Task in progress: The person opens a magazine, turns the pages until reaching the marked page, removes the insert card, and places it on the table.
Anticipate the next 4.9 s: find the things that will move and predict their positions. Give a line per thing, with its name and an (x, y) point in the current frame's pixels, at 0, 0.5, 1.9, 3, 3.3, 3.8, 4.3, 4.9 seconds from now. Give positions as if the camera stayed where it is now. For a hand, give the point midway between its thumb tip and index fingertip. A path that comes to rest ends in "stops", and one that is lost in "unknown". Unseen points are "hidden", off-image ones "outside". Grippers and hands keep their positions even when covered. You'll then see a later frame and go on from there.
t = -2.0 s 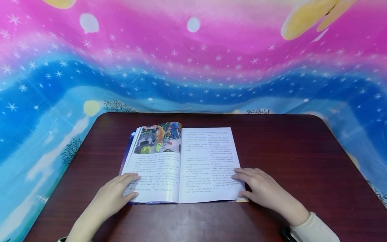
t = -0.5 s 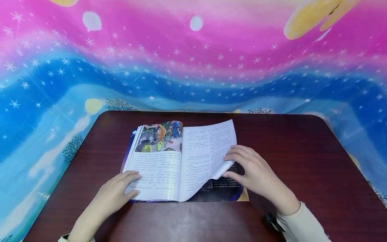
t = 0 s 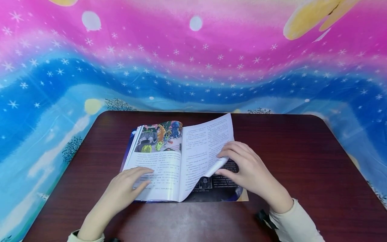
left hand: (153, 178) (182, 176) (190, 168) (151, 166) (140, 168) (133, 175) (130, 181) (133, 183)
right hand: (219, 166) (212, 165) (206, 162) (226, 172) (230, 176) (237, 183) (240, 186) (240, 186)

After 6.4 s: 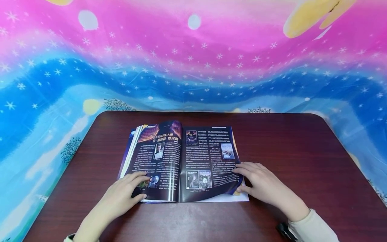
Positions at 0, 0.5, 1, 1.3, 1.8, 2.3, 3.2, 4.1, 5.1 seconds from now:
left hand: (149, 187) (149, 187) (153, 184) (168, 178) (198, 173) (200, 172) (164, 160) (137, 169) (126, 185)
right hand: (237, 181) (232, 172) (222, 165) (213, 162) (202, 162) (202, 160) (217, 164) (234, 177) unknown

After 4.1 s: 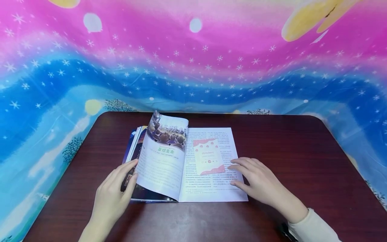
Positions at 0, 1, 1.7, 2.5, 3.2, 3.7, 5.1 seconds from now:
left hand: (138, 168) (126, 184) (138, 181) (150, 176) stops

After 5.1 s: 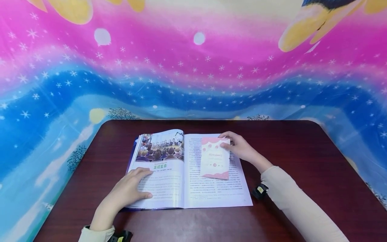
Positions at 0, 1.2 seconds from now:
pink and white insert card: (215, 159) (260, 161)
right hand: (222, 141) (267, 141)

